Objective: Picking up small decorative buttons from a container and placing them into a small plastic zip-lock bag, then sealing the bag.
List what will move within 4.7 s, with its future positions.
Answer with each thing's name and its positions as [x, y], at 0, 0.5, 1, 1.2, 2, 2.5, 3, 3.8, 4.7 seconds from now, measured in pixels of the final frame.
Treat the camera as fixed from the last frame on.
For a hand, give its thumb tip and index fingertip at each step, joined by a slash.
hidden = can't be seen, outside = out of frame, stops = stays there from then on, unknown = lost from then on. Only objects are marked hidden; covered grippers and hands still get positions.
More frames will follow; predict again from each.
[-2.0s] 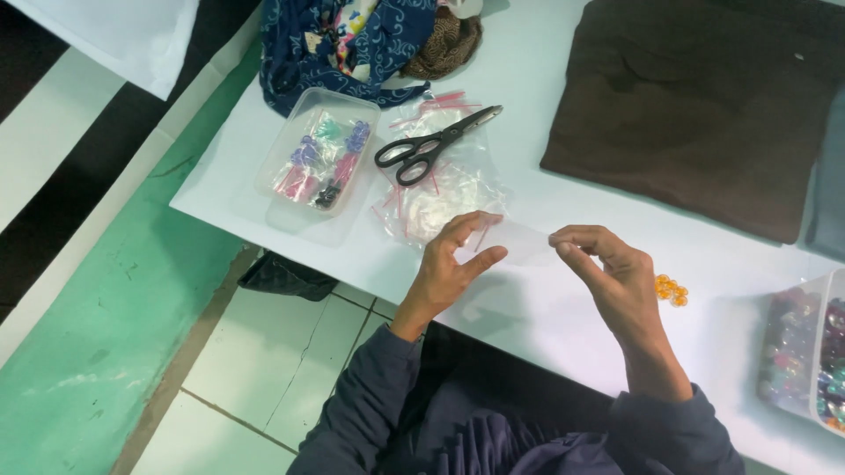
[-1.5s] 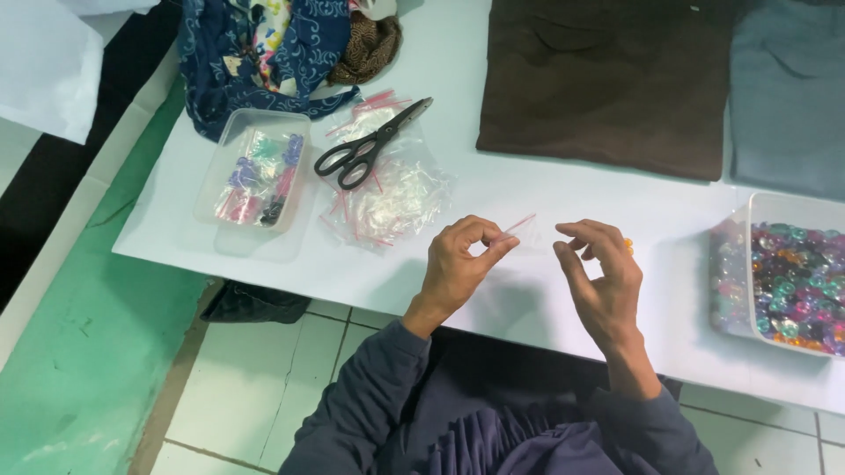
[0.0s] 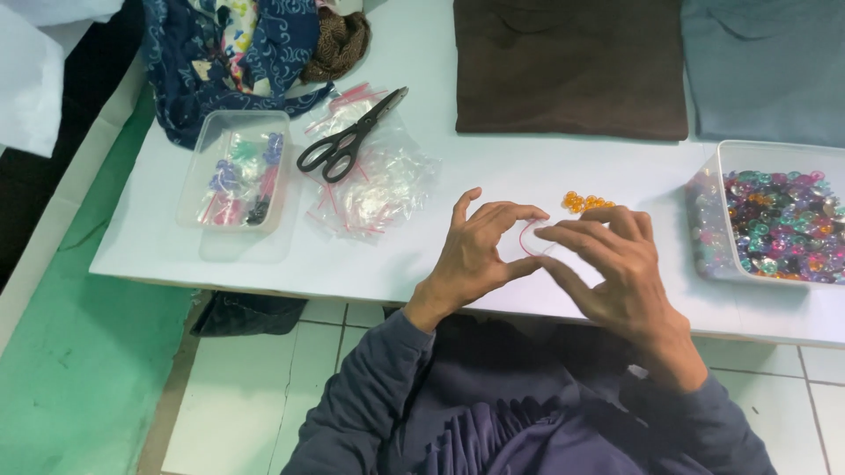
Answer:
small clear zip-lock bag with red seal: [533, 239] [575, 164] [556, 164] [552, 164] [570, 155] [566, 158] [568, 150] [573, 163] [563, 166]
left hand: [555, 268]/[545, 215] [586, 193]/[580, 142] [571, 187]/[561, 148] [568, 188]/[556, 149] [585, 184]/[574, 135] [585, 181]/[569, 143] [587, 171]/[568, 139] [590, 184]/[573, 149] [577, 184]/[563, 155]
right hand: [541, 259]/[540, 237] [595, 216]/[593, 203] [572, 210]/[580, 202] [572, 211]/[580, 203] [621, 165]/[625, 161] [577, 200]/[583, 191] [616, 185]/[622, 183] [644, 175]/[651, 177] [605, 194]/[603, 182]

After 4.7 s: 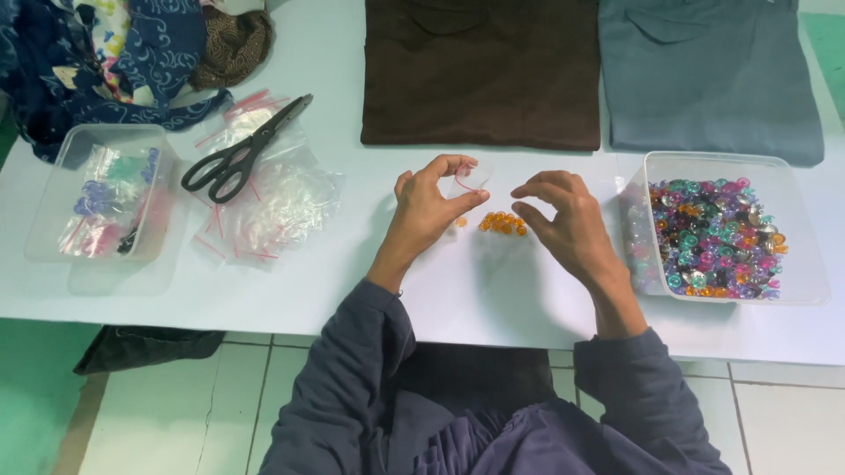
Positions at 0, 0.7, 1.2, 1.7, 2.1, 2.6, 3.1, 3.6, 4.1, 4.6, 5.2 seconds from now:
small clear zip-lock bag with red seal: [471, 178] [476, 178] [479, 189] [488, 184] [483, 193] [482, 205] [482, 178] [483, 201] [480, 158] [489, 208] [484, 204]
left hand: [486, 199]/[472, 165] [491, 202]/[479, 161] [505, 215]/[493, 165] [507, 212]/[496, 164] [500, 214]/[490, 183] [506, 223]/[496, 193] [499, 198]/[486, 164] [499, 222]/[494, 188] [503, 179]/[491, 137] [507, 232]/[500, 198] [503, 222]/[494, 198]
right hand: [518, 207]/[517, 195] [504, 222]/[504, 206] [491, 233]/[488, 216] [528, 194]/[528, 175] [513, 225]/[509, 213] [523, 197]/[524, 191] [521, 206]/[524, 193] [516, 196]/[519, 184] [527, 217]/[529, 205] [512, 195]/[513, 181] [513, 236]/[514, 226]

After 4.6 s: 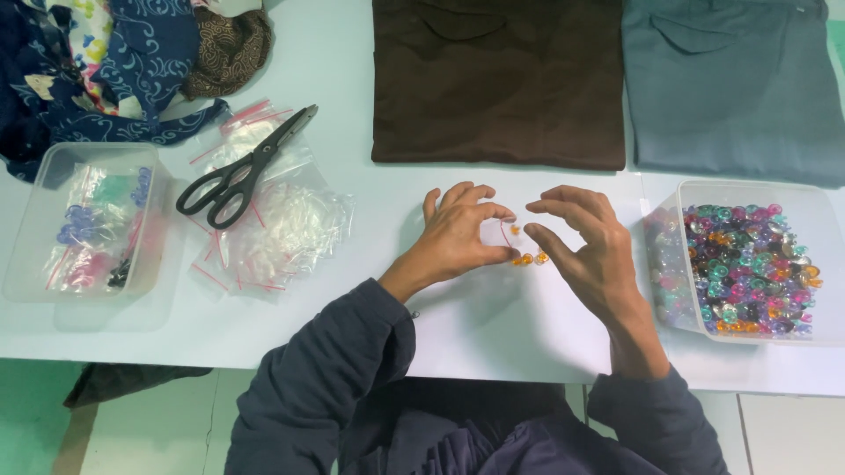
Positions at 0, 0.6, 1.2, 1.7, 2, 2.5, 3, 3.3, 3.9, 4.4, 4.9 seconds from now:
small clear zip-lock bag with red seal: [500, 234] [496, 230] [498, 197] [495, 245] [506, 218] [507, 240] [509, 231] [507, 224] [507, 230] [509, 216] [515, 206]
small orange buttons: [532, 259] [532, 259] [532, 259] [532, 259] [532, 259] [532, 259] [532, 259] [545, 247] [525, 242] [503, 237] [511, 220]
left hand: [521, 260]/[512, 222] [517, 251]/[506, 223] [517, 220]/[508, 177] [516, 271]/[503, 236] [524, 249]/[517, 204] [521, 266]/[513, 231] [526, 255]/[518, 218] [523, 243]/[514, 211] [529, 251]/[513, 216] [519, 235]/[514, 209] [516, 207]/[512, 202]
right hand: [529, 225]/[530, 210] [524, 261]/[526, 251] [537, 249]/[538, 235] [534, 249]/[536, 237] [551, 226]/[554, 218] [538, 259]/[560, 262] [553, 221]/[562, 217] [546, 260]/[551, 240] [532, 229]/[536, 211] [531, 219]/[526, 207] [514, 243]/[520, 225]

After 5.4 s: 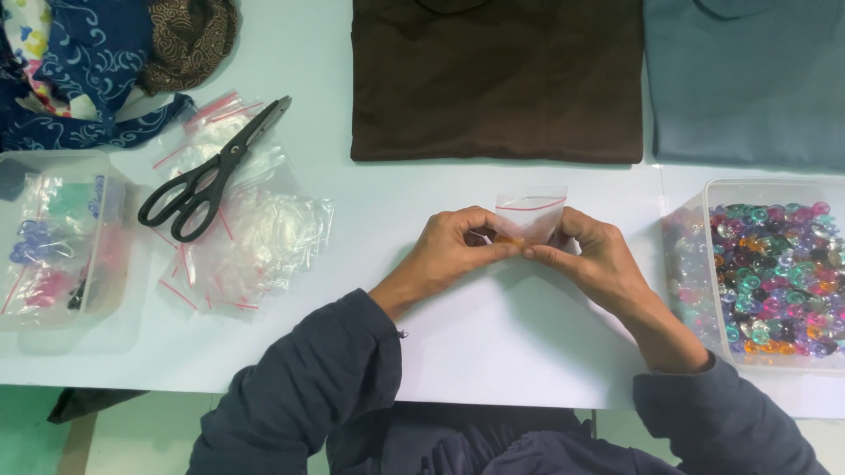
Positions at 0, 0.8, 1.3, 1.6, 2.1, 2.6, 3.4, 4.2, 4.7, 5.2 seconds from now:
small clear zip-lock bag with red seal: [528, 222] [530, 232] [521, 228] [521, 229] [511, 224] [518, 225] [530, 235] [529, 236] [524, 235] [530, 222]
small orange buttons: [505, 244] [504, 251] [507, 252] [509, 253] [512, 255] [515, 258] [509, 258] [516, 257] [520, 256] [528, 253]
left hand: [518, 255]/[517, 234] [509, 264]/[515, 221] [506, 252]/[497, 248] [512, 255]/[499, 257] [509, 245]/[499, 250] [509, 247]/[510, 245] [508, 244]/[510, 243] [517, 259]/[508, 256] [513, 249]/[501, 254] [515, 259]/[511, 248]
right hand: [528, 256]/[536, 247] [512, 252]/[510, 246] [522, 254]/[524, 247] [523, 257]/[524, 249] [525, 252]/[524, 246] [525, 250]/[520, 241] [520, 261]/[523, 255] [520, 257]/[520, 252] [529, 246]/[530, 245] [528, 249]/[531, 246]

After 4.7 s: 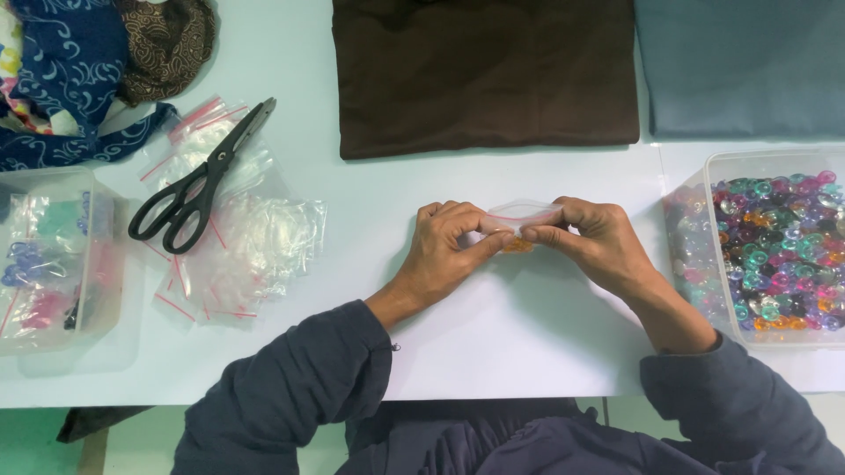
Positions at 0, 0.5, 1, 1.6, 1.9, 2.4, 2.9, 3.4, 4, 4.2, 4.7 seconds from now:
small clear zip-lock bag with red seal: [522, 224] [527, 211] [516, 220] [526, 229] [526, 227] [510, 212] [526, 210] [534, 247] [526, 220] [507, 226] [518, 228]
small orange buttons: [519, 245] [526, 242] hidden hidden hidden [517, 242] [515, 235] [521, 236] [519, 246] [504, 254] [510, 251]
left hand: [511, 239]/[500, 244] [514, 249]/[509, 238] [520, 255]/[516, 240] [533, 270]/[514, 262] [528, 258]/[509, 256] [517, 241]/[511, 235] [506, 229]/[504, 229] [511, 245]/[505, 211] [516, 248]/[514, 209] [494, 208]/[499, 222] [516, 240]/[507, 244]
right hand: [528, 235]/[528, 233] [526, 238]/[530, 235] [522, 241]/[523, 235] [520, 242]/[521, 232] [513, 245]/[513, 224] [519, 228]/[518, 223] [526, 233]/[528, 225] [533, 230]/[531, 227] [522, 234]/[528, 239] [512, 244]/[518, 249] [521, 242]/[525, 242]

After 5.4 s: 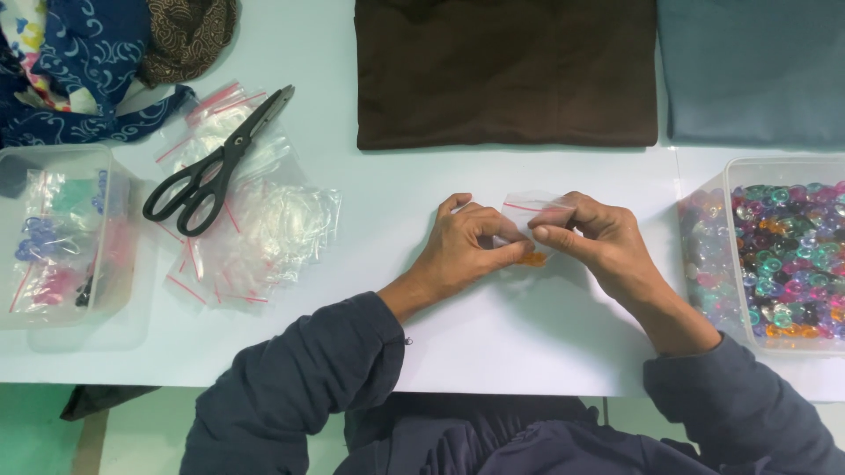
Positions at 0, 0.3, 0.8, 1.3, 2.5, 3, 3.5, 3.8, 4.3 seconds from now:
small clear zip-lock bag with red seal: [535, 227] [541, 229] [547, 235] [546, 227] [528, 207] [534, 220] [529, 223] [536, 225] [542, 227]
left hand: [531, 254]/[521, 246] [535, 257]/[521, 246] [540, 260]/[522, 254] [531, 242]/[520, 231] [527, 240]/[518, 233] [524, 244]/[518, 237] [527, 238]/[515, 236] [533, 245]/[522, 240] [535, 246]/[521, 245]
right hand: [536, 236]/[536, 231] [533, 238]/[530, 232] [527, 247]/[527, 237] [529, 240]/[530, 233] [537, 239]/[541, 233] [550, 226]/[553, 222] [546, 231]/[545, 221] [552, 229]/[552, 219] [547, 237]/[546, 226]

